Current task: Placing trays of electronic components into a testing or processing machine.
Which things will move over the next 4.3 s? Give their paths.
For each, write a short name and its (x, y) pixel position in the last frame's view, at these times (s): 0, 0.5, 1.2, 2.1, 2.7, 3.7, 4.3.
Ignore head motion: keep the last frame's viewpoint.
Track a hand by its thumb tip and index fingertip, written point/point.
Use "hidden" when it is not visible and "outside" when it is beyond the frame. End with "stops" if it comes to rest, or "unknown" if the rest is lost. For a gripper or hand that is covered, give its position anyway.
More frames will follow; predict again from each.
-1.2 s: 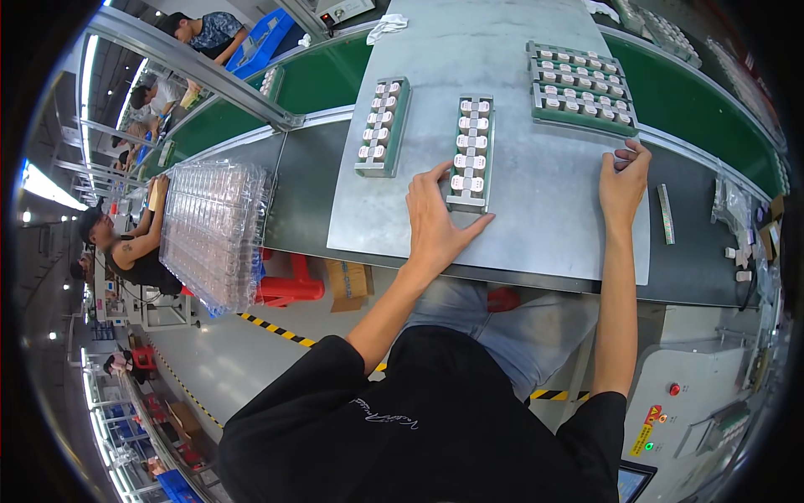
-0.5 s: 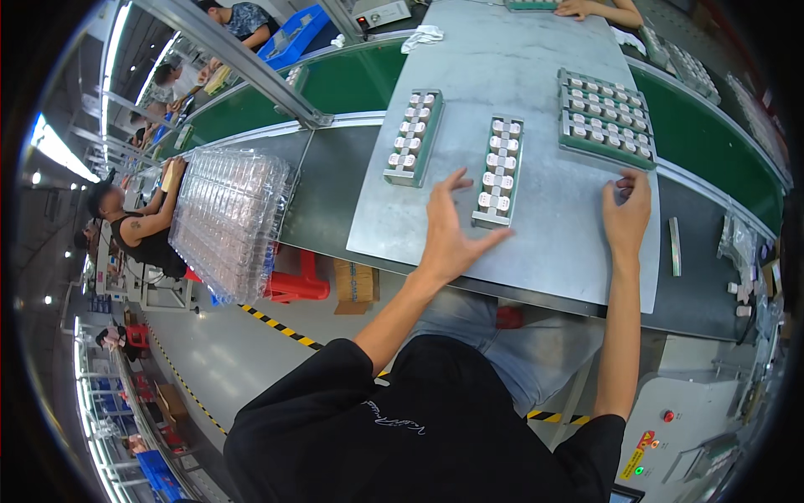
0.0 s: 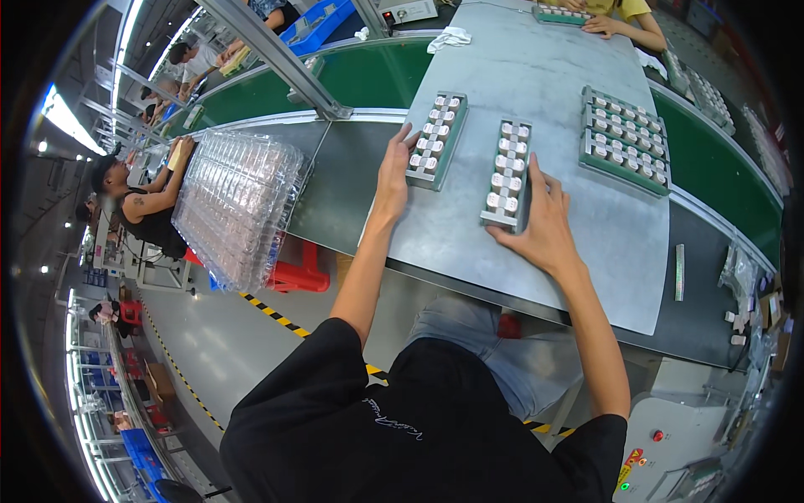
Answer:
green tray of white components: (507, 174) (460, 147) (460, 140) (451, 147) (450, 148) (451, 148) hidden
green tray of white components: (436, 140) (430, 136) (428, 135) (407, 124) stops
left hand: (398, 143)/(407, 125) (393, 138)/(404, 127) (383, 102)/(408, 111) (411, 92)/(414, 83) stops
right hand: (496, 230)/(536, 156) (450, 197)/(483, 130) (451, 192)/(490, 127) (439, 194)/(479, 132) (434, 192)/(470, 133) (433, 192)/(470, 134) unknown

